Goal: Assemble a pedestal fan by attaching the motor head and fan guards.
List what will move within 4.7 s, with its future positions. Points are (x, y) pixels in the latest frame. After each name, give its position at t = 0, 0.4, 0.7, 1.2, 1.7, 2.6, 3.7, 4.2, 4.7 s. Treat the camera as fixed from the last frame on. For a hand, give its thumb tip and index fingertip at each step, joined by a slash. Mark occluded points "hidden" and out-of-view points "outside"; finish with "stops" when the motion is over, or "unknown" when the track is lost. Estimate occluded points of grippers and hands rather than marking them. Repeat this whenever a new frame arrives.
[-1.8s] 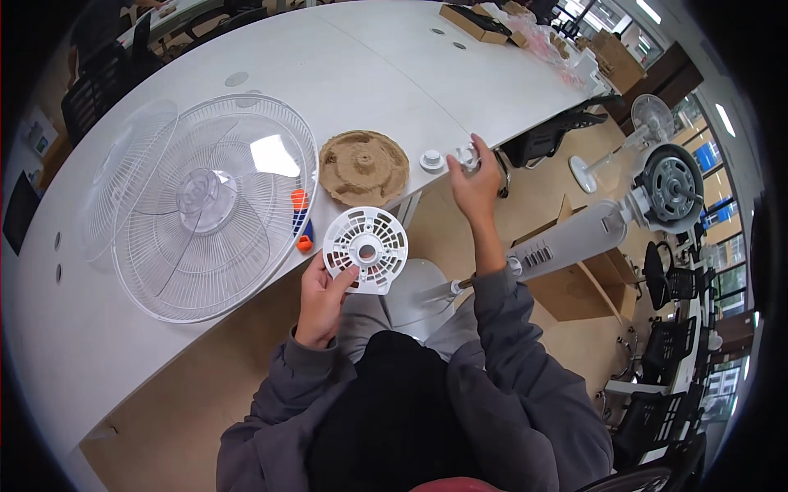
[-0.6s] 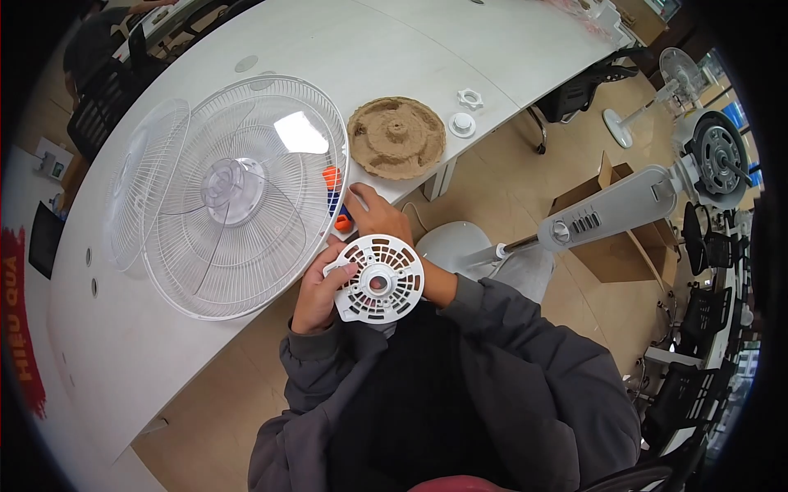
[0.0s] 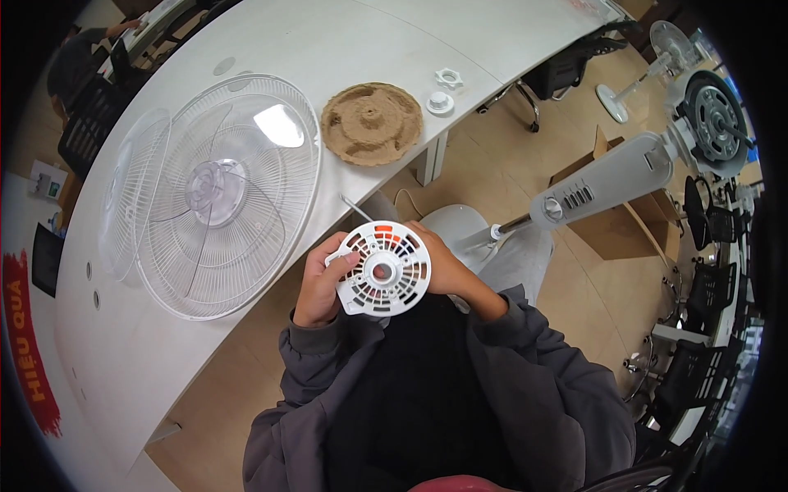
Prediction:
white slotted round motor cover: (383, 269) (395, 202) (386, 173) (350, 144) (351, 147) (364, 146) stops
orange and blue screwdriver: (383, 232) (452, 264) (484, 267) (483, 270) (475, 272) (443, 100) (397, 134) (398, 126) (424, 108)
white round blade cap: (440, 102) (440, 102) (440, 102) (440, 102) (440, 102) hidden (388, 139) stops
left hand: (357, 254)/(365, 246) (370, 213)/(374, 196) (368, 184)/(366, 171) (354, 157)/(315, 149) (361, 163)/(312, 154) (387, 172)/(323, 144) (392, 174)/(335, 144) stops
right hand: (391, 271)/(392, 237) (440, 279)/(448, 283) (467, 280)/(474, 280) (466, 288)/(479, 284) (463, 282)/(472, 289) (432, 109)/(441, 91) (391, 153)/(394, 133) (381, 137)/(376, 112) (393, 112)/(399, 102)

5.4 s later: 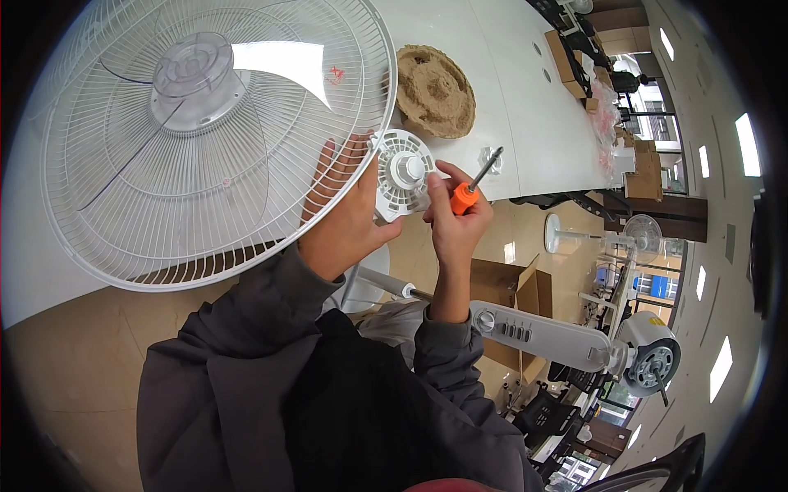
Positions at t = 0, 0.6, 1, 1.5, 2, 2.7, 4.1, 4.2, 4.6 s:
white slotted round motor cover: (400, 173) (401, 173) (409, 171) (407, 172) (407, 173) (407, 172) (416, 173) (418, 179) (416, 193)
orange and blue screwdriver: (465, 196) (453, 191) (452, 204) (471, 207) (465, 202) (454, 202) (481, 213) (470, 224) (444, 239)
white round blade cap: (411, 167) (411, 167) (411, 167) (411, 167) (411, 167) (420, 167) (456, 171) stops
left hand: (395, 216)/(374, 138) (391, 218)/(373, 137) (393, 216)/(376, 136) (390, 215)/(372, 139) (389, 215)/(373, 136) (392, 218)/(373, 141) (394, 220)/(373, 147) (394, 224)/(378, 153) (383, 281)/(395, 194)
right hand: (428, 180)/(436, 169) (412, 184)/(446, 157) (415, 192)/(447, 170) (443, 190)/(468, 174) (434, 185)/(456, 168) (419, 188)/(442, 168) (460, 182)/(468, 175) (455, 197)/(453, 188) (428, 218)/(415, 218)

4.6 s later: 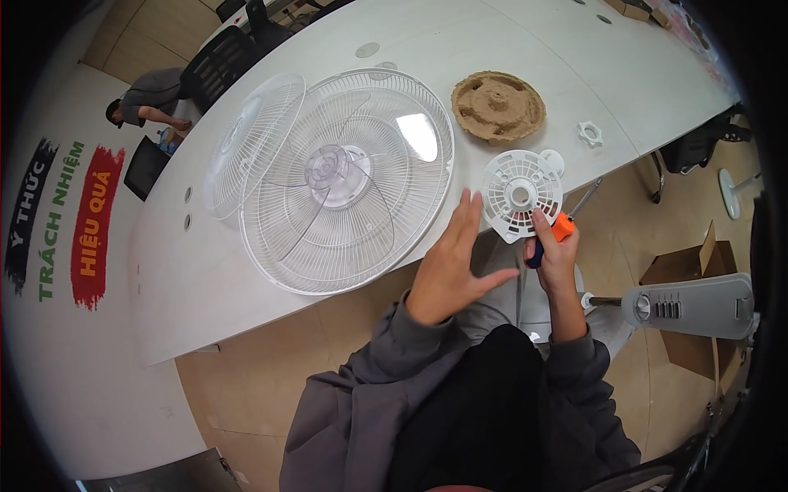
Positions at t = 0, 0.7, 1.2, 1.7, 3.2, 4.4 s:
white slotted round motor cover: (521, 194) (524, 222) (534, 210) (523, 239) (566, 225) (537, 251)
orange and blue screwdriver: (561, 226) (565, 249) (568, 271) (523, 339) (604, 272) (586, 287)
clear plastic fan blade: (330, 171) (337, 154) (256, 192) (450, 245) (350, 149) (349, 183)
left hand: (506, 275)/(482, 200) (341, 182)/(335, 128) (266, 272)/(244, 116) (510, 327)/(437, 158) (367, 180)/(345, 130) (513, 240)/(516, 216)
right hand: (538, 212)/(531, 216) (544, 238)/(536, 238) (536, 255)/(541, 258) (504, 298)/(546, 258) (579, 250)/(586, 236) (566, 269)/(575, 249)

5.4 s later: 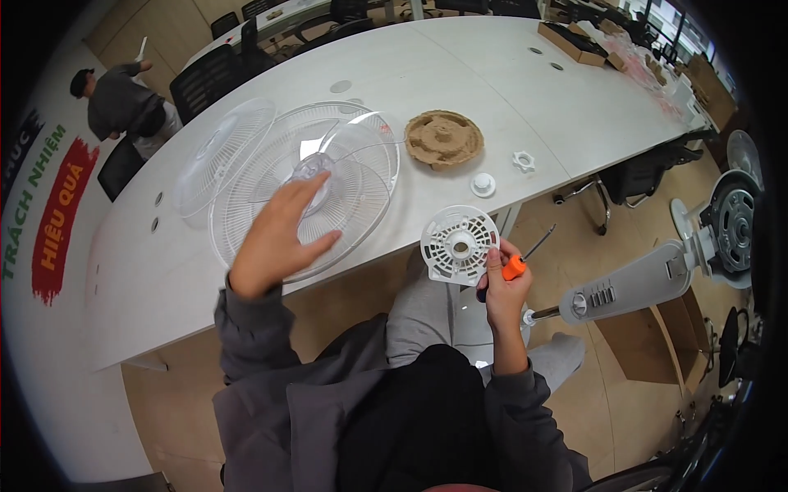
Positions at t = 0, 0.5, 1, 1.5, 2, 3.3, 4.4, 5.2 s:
white slotted round motor cover: (461, 245) (446, 243) (437, 247) (429, 242) (418, 240) (427, 245) (402, 210) (402, 210)
orange and blue screwdriver: (513, 266) (498, 262) (487, 263) (481, 260) (472, 256) (479, 265) (509, 255) outside
clear plastic fan blade: (313, 175) (320, 168) (104, 256) (166, 300) (168, 304) (168, 304) (168, 304) hidden
white wire rear fan guard: (224, 156) (224, 156) (224, 156) (224, 156) (224, 156) (153, 143) outside (747, 233)
left hand: (330, 233)/(325, 175) (329, 195)/(325, 151) (124, 259)/(99, 245) (182, 303)/(156, 297) (227, 209)/(191, 183) (118, 204)/(121, 202) (172, 153)/(187, 135) (556, 173)/(566, 175)
right hand: (491, 249)/(490, 240) (477, 245)/(474, 239) (464, 247)/(461, 242) (459, 243)/(457, 240) (451, 242)/(449, 239) (457, 248)/(455, 247) (480, 243)/(488, 222) (647, 452)/(679, 440)

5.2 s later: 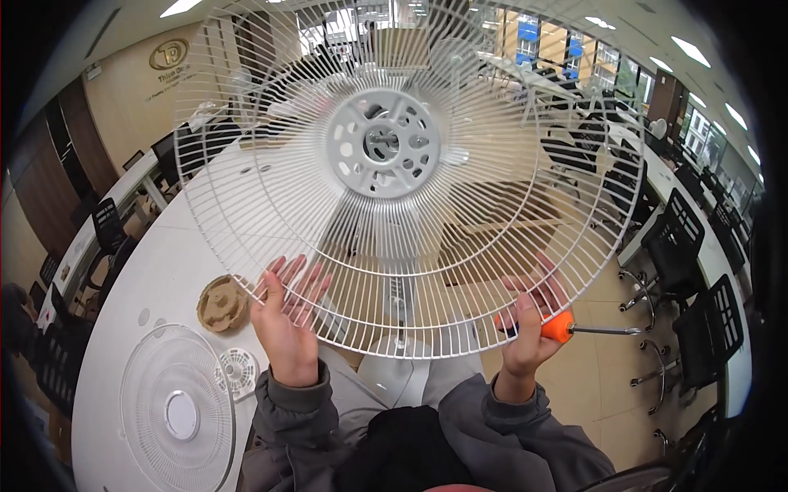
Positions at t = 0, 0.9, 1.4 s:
orange and blue screwdriver: (558, 327) (547, 302) (538, 293)
white wire rear fan guard: (383, 144) (397, 147) (402, 146)
left hand: (261, 272)/(279, 260) (290, 250)/(306, 243) (297, 239)/(311, 234)
right hand: (525, 298)/(541, 258) (524, 276)/(533, 244) (518, 265)/(525, 237)

